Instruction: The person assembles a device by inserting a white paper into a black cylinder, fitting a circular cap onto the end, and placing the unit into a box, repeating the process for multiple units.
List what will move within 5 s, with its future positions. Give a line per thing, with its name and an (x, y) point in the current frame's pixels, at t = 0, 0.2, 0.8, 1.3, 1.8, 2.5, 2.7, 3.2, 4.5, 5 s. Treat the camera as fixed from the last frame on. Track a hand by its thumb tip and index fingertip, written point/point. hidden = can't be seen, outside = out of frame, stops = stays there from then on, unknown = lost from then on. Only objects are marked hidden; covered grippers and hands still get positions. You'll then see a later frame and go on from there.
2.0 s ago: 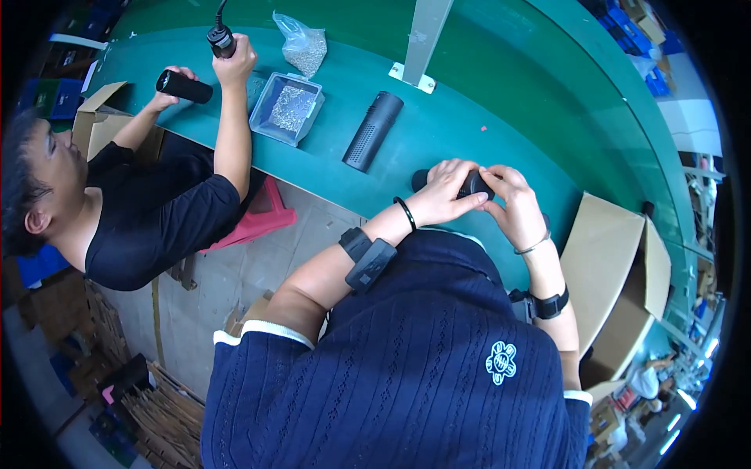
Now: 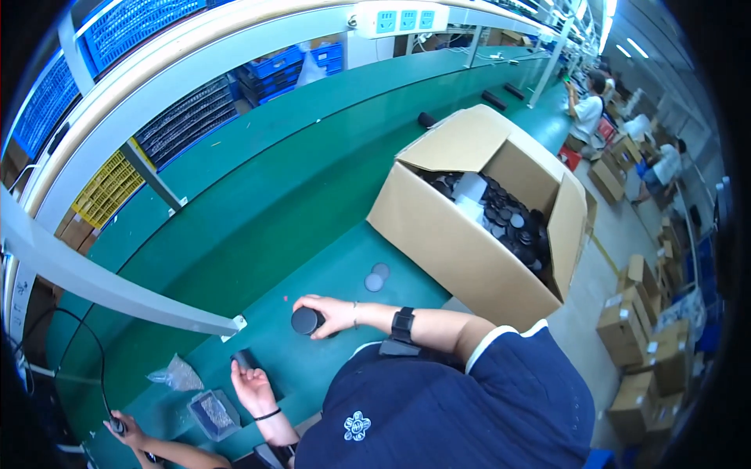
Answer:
black cylinder: (309, 320) (308, 331) (308, 337) (311, 336) (310, 333) (332, 195) (348, 191) (338, 203) stops
black cylinder: (248, 363) (248, 363) (248, 363) (248, 363) (248, 363) (263, 379) (265, 363) (259, 377) (263, 387) (278, 380)
left hand: (232, 366)/(235, 363) (228, 367)/(232, 373) (215, 392)/(216, 388) unknown
right hand: (317, 339)/(296, 312) (317, 343)/(297, 319) (326, 335)/(302, 315) (327, 334)/(303, 314) (326, 332)/(303, 306) (317, 186)/(315, 167) (324, 186)/(323, 167) (290, 268)/(279, 266) (308, 316)/(297, 314) (381, 296)/(374, 291)

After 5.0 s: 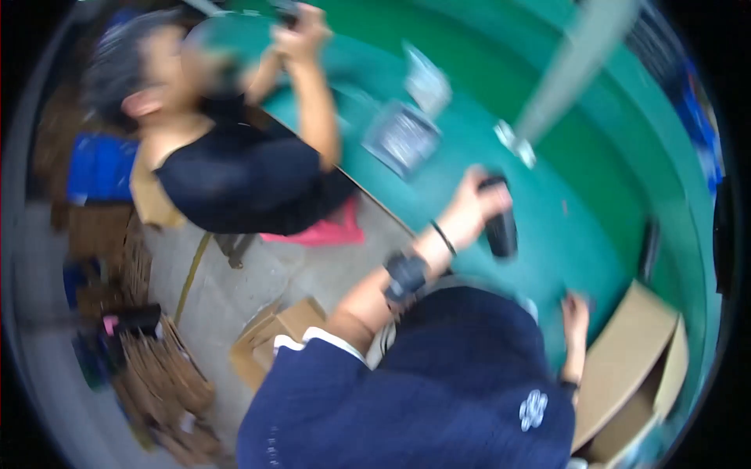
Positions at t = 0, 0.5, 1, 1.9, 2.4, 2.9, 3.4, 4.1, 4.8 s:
black cylinder: (498, 216) (516, 233) (530, 245) (521, 253) (533, 263) (514, 244) (528, 252) (504, 254) (507, 250)
white paper sheet: hidden hidden hidden hidden (572, 243) (554, 247) (559, 248) (549, 245) (543, 243)
left hand: (510, 197)/(499, 178) (517, 212)/(520, 195) (531, 253)/(532, 220) (541, 257)/(541, 220) (526, 231)/(561, 216) (514, 235)/(543, 221) (509, 279)/(551, 248) (498, 282)/(533, 242) (507, 262)/(533, 234)
right hand: (565, 304)/(569, 295) (609, 394)/(608, 393) (622, 380)/(623, 374) (640, 412)/(645, 410) (581, 285)/(575, 265) (562, 287)/(555, 269) (570, 257)/(575, 247) (567, 255)/(564, 247) (561, 255)/(562, 244)

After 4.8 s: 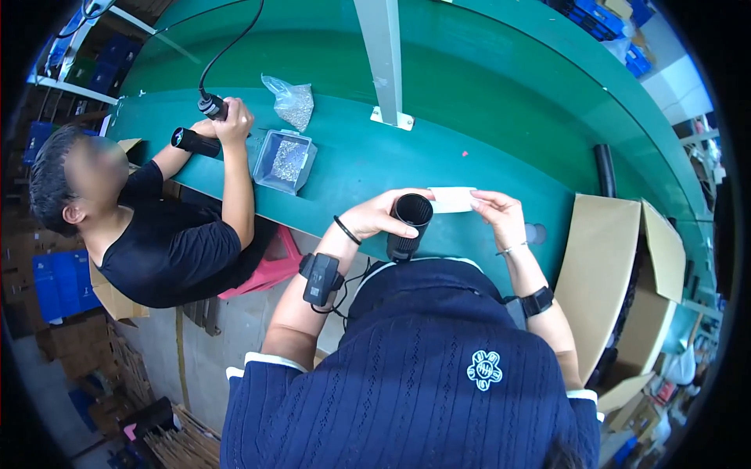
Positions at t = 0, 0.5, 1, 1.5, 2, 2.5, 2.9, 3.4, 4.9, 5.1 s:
black cylinder: (407, 225) (382, 196) (410, 179) (419, 194) (427, 190) (413, 199) (423, 203) (426, 205) (461, 216) (472, 224)
white paper sheet: (452, 199) (509, 156) (458, 139) (439, 163) (431, 168) (417, 191) (426, 198) (429, 199) (466, 210) (479, 217)
round black cap: (529, 233) (529, 233) (529, 233) (529, 233) (529, 233) (529, 233) (529, 233) (529, 233) (512, 200) (503, 200)
left hand: (417, 235)/(436, 196) (402, 199)/(392, 168) (430, 193)/(415, 161) (442, 208)/(427, 166) (442, 196)/(424, 164) (426, 217)/(417, 190) (430, 223)/(421, 208) (433, 227)/(425, 213) (473, 240)/(482, 198) (481, 251)/(492, 209)
right hand: (478, 201)/(476, 191) (548, 177)/(552, 140) (488, 144)/(486, 109) (467, 159)/(455, 125) (449, 168)/(435, 145) (444, 213)/(436, 196) (439, 223)/(435, 211) (440, 221)/(435, 211) (524, 214)/(517, 176) (499, 223)/(504, 172)

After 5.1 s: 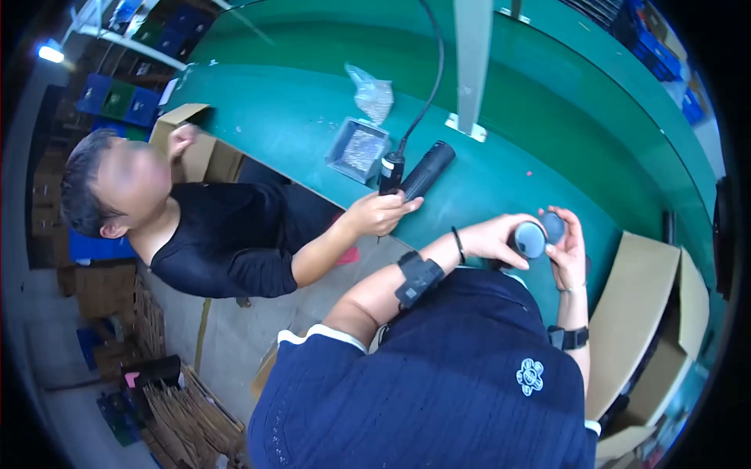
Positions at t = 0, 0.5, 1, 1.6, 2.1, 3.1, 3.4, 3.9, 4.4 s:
black cylinder: (522, 244) (511, 240) (513, 232) (504, 228) (504, 229) (513, 231) stops
round black cap: (552, 227) (540, 225) (524, 230) stops
left hand: (525, 269)/(541, 234) (516, 263)/(530, 230) (516, 253)/(525, 216) unknown
right hand: (545, 247)/(557, 203) (559, 234)/(540, 204) (526, 250)/(526, 213) (525, 249)/(527, 215) (524, 251)/(527, 218) (527, 253)/(528, 218) stops

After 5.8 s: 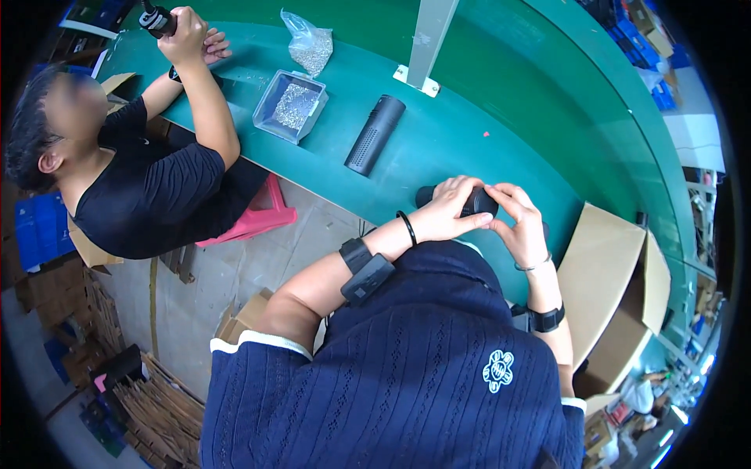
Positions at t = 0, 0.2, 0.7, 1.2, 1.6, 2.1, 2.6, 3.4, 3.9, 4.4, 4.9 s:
black cylinder: (455, 199) (456, 199) (460, 203) (474, 204) (515, 164) (622, 171) (628, 194) stops
black cylinder: (374, 135) (374, 135) (374, 135) (374, 135) (374, 135) (375, 135) (474, 153) (494, 162) (485, 157) stops
white paper sheet: hidden hidden hidden hidden hidden hidden (593, 301) (599, 308) (519, 251) (494, 247) (494, 250)
round black cap: (483, 203) (483, 203) (469, 209) (460, 199) (510, 189) hidden hidden hidden hidden hidden hidden
left hand: (487, 222)/(481, 183) (488, 220)/(482, 186) (473, 220)/(473, 171) (471, 215)/(470, 165) (436, 131)/(439, 127) (367, 167)/(354, 134) (474, 164)/(491, 131) (501, 179)/(533, 152) (533, 233)/(539, 232) (487, 239)/(510, 234) (475, 232)/(493, 228)
right hand: (488, 226)/(489, 189) (484, 227)/(486, 191) (475, 203)/(467, 186) (474, 204)/(464, 180) (501, 197)/(521, 165) (588, 172)/(607, 165) (603, 314)/(601, 315) (607, 321)/(609, 324) (529, 295)/(529, 286) (507, 259)/(520, 233) (521, 243)/(519, 239)

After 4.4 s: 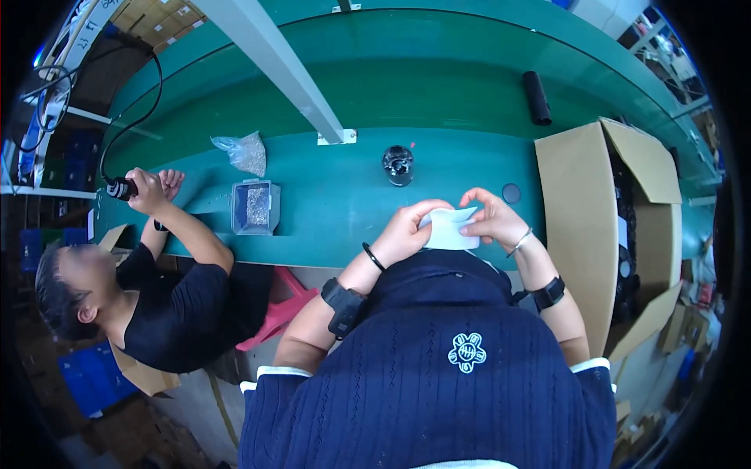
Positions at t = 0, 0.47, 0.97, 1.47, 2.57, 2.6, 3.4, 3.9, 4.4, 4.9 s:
black cylinder: (398, 165) (398, 165) (406, 176) (426, 204) (422, 213) (422, 213) (416, 210) (412, 208) (398, 200) (408, 205)
white paper sheet: (452, 227) (455, 230) (476, 181) (457, 183) (426, 205) (425, 206) (417, 197) (412, 193) (399, 191) (412, 201)
round black cap: (510, 192) (510, 192) (510, 192) (510, 192) (510, 192) (510, 192) (510, 192) (510, 192) (489, 174) (459, 176)
left hand: (436, 225)/(451, 209) (426, 226)/(439, 213) (424, 175)/(408, 145) (445, 221)/(431, 183) (432, 231)/(418, 218) (432, 232)/(418, 220) (433, 237)/(422, 227) (426, 205)/(412, 182) (414, 206)/(393, 177) (427, 222)/(411, 186)
right hand: (463, 231)/(464, 204) (471, 210)/(468, 208) (498, 174)/(491, 165) (473, 167)/(466, 158) (446, 222)/(436, 209) (445, 222)/(435, 210) (441, 230)/(433, 222) (453, 197)/(443, 165) (502, 179)/(488, 161) (479, 174)/(454, 153)

